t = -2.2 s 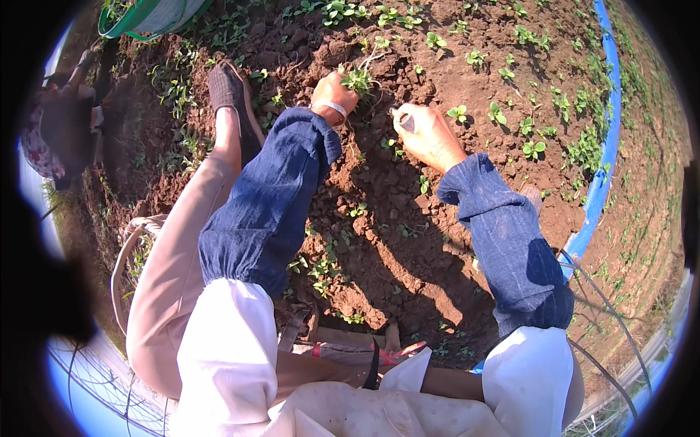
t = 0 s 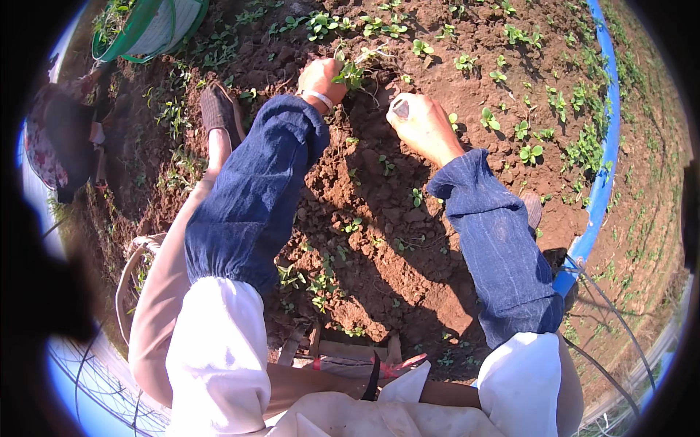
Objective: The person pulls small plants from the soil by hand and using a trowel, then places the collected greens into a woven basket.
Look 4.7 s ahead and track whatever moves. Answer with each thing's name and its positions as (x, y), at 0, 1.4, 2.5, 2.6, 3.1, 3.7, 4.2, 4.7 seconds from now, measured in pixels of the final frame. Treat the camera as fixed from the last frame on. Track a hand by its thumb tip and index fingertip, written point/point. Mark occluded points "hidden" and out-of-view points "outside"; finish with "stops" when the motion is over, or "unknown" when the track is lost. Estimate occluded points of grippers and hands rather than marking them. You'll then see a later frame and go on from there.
metal hand trowel: (398, 106) (348, 139) (423, 257) (429, 262) (444, 262) (453, 253) (366, 218) (370, 211)
bunch of leafy plants with roots: (352, 71) (263, 91) hidden hidden hidden hidden hidden hidden
left hand: (343, 80)/(340, 74) (262, 105)/(263, 97) (247, 275)/(246, 261) (266, 261)/(266, 247) (362, 168)/(344, 165) (341, 182)/(330, 177) (339, 175)/(326, 169) (334, 174)/(322, 171)
right hand: (397, 115)/(397, 112) (358, 155)/(366, 149) (426, 277)/(435, 265) (434, 284)/(442, 274) (449, 293)/(450, 293) (448, 287)/(452, 285) (364, 242)/(367, 237) (371, 228)/(374, 221)

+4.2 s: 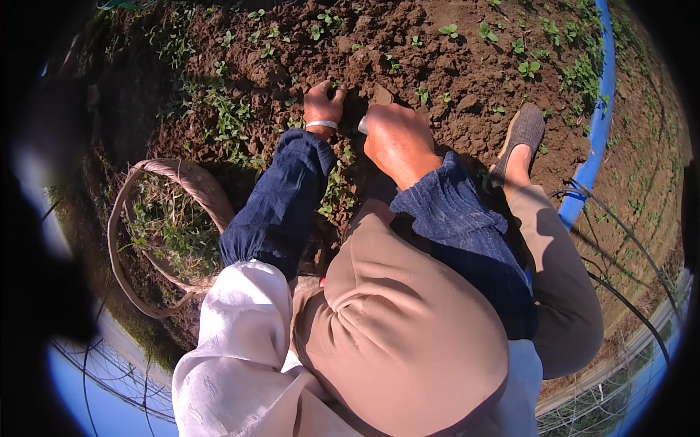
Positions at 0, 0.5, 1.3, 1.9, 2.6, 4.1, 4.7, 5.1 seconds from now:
metal hand trowel: (376, 108) (378, 111) (390, 126) (391, 125) (321, 132) (337, 146) (315, 174) (297, 179)
small green sprigs: hidden (329, 85) (372, 43) (346, 106) (293, 120) hidden hidden hidden
left hand: (345, 86)/(332, 83) (341, 83)/(328, 83) (379, 48)/(378, 34) (347, 107)/(347, 102) (288, 128)/(280, 126) (174, 237)/(161, 221) (310, 178)/(304, 174) (310, 178)/(309, 172)
right hand: (375, 132)/(377, 128) (380, 126)/(382, 122) (399, 150)/(403, 148) (396, 147)/(402, 143) (347, 153)/(346, 143) (354, 164)/(360, 155) (343, 184)/(337, 176) (317, 174)/(313, 169)

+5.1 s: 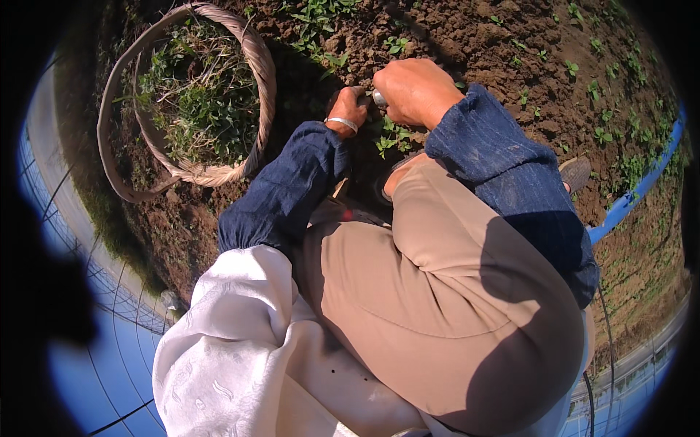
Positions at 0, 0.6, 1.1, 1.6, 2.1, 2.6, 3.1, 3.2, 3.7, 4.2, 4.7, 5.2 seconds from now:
metal hand trowel: (377, 97) (400, 108) (396, 114) (438, 113) (437, 145) (408, 125) (416, 141) (416, 139) (481, 116) (498, 72) (503, 112) outside
woven basket with handle: (195, 98) (195, 98) (195, 98) (195, 98) (195, 98) (195, 98) (195, 98) (195, 98) (195, 98) (195, 98) (195, 98) (184, 109)
small leafy plant: (393, 138) (393, 138) (393, 138) (393, 138) (401, 116) (388, 129) (372, 132) (362, 132) (166, 121) hidden hidden hidden
left hand: (368, 102)/(366, 96) (360, 112)/(350, 104) (356, 103)/(342, 96) (187, 96)/(178, 87) (394, 128)/(381, 119) (382, 122)/(378, 114) (374, 124)/(368, 116) (362, 120)/(356, 110) (189, 118)/(183, 99) (217, 117)/(215, 97) (254, 98)/(247, 75) (232, 145)/(230, 127)
right hand: (404, 104)/(400, 97) (418, 135)/(418, 128) (401, 145)/(405, 141) (448, 144)/(460, 137) (454, 175)/(456, 168) (411, 138)/(417, 134) (412, 156)/(419, 154) (413, 158)/(423, 155) (481, 137)/(501, 144) (530, 131)/(532, 142) (515, 128)/(526, 153) (420, 12)/(458, 24)

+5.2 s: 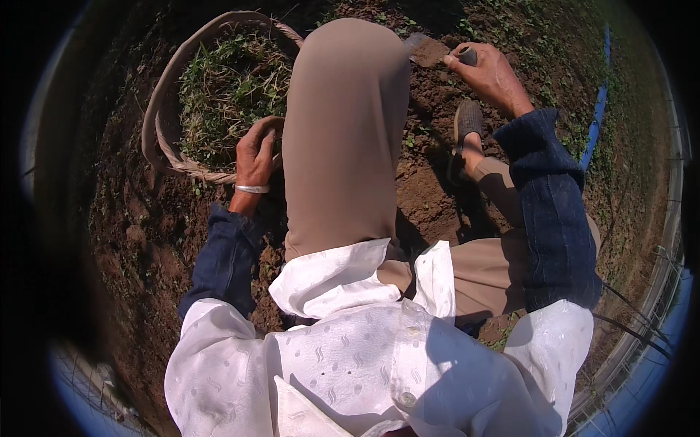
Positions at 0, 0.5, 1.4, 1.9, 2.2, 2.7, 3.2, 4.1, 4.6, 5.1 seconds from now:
metal hand trowel: (442, 55) (427, 93) (392, 111) (381, 124) (396, 118) (388, 127) (390, 122) (402, 108) (402, 98) (398, 123)
thin weed with pale root: hidden hidden hidden hidden hidden (328, 117) (337, 127) (344, 126) (295, 63) hidden
left hand: (278, 133)/(282, 118) (373, 144)/(374, 137) (346, 122)/(342, 121) (349, 125)/(345, 119) (346, 123)/(340, 117) (340, 132)/(336, 130) (337, 120)/(334, 122) (349, 123)/(346, 124) (300, 79)/(297, 67) (345, 118)/(337, 110)
right hand: (448, 60)/(458, 69) (439, 107)/(441, 106) (410, 129)/(406, 122) (389, 136)/(387, 128) (406, 132)/(399, 120) (400, 146)/(396, 134) (403, 137)/(398, 128) (416, 118)/(412, 116) (416, 112)/(417, 108) (417, 144)/(410, 132)

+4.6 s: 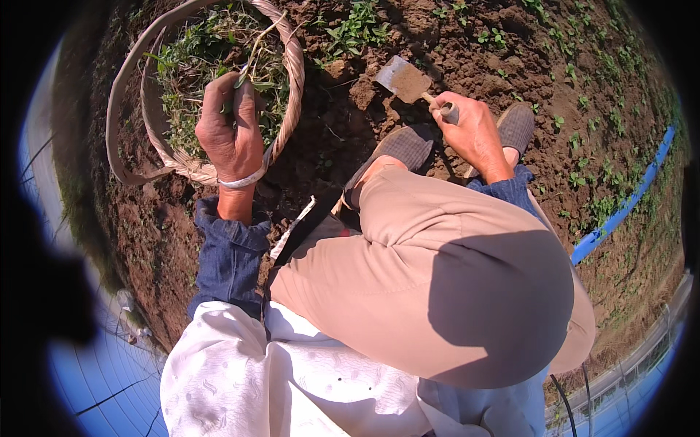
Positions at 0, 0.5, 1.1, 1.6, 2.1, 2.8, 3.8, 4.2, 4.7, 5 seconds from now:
metal hand trowel: (418, 91) (413, 119) (417, 119) (400, 111) (393, 106) (408, 113) (361, 135) (362, 131) (388, 59) (403, 62)
narrow-leaved green sprig: hidden hidden hidden (360, 139) (312, 128) (209, 113) hidden hidden hidden hidden
left hand: (258, 87)/(253, 71) (351, 98)/(344, 87) (363, 94)/(357, 90) (341, 150)/(344, 136) (335, 128)/(333, 136) (244, 119)/(238, 100) (318, 149)/(311, 132) (338, 123)/(335, 108) (136, 80)/(119, 69) (116, 111)/(118, 113)
right hand: (435, 114)/(437, 108) (432, 151)/(426, 132) (432, 148)/(429, 135) (422, 143)/(416, 130) (422, 133)/(412, 120) (431, 135)/(427, 123) (382, 139)/(375, 133) (385, 139)/(378, 132) (410, 75)/(414, 73) (412, 78)/(415, 75)

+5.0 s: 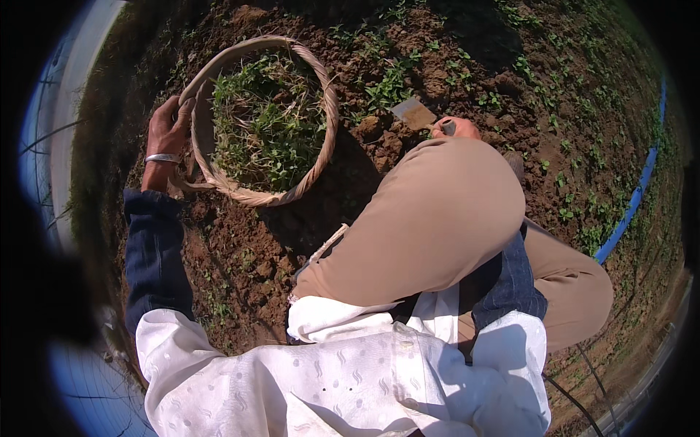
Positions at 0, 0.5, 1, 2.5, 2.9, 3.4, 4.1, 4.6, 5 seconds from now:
metal hand trowel: (424, 119) (438, 99) (436, 91) (441, 85) (440, 88) stops
woven basket with handle: (260, 122) (216, 159) (212, 148) stops
left hand: (184, 103)/(181, 108) (157, 147)/(153, 149) (398, 70)/(407, 65) (389, 97)/(388, 92) (387, 86)/(388, 81) (387, 80)/(385, 77) (381, 86)/(375, 85) (389, 84)/(382, 79) (388, 79)/(375, 80)
right hand: (431, 132)/(432, 130) (441, 112)/(443, 111) (454, 105)/(453, 103) (465, 106)/(460, 100) (463, 114)/(453, 102) (460, 112)/(457, 106) stops

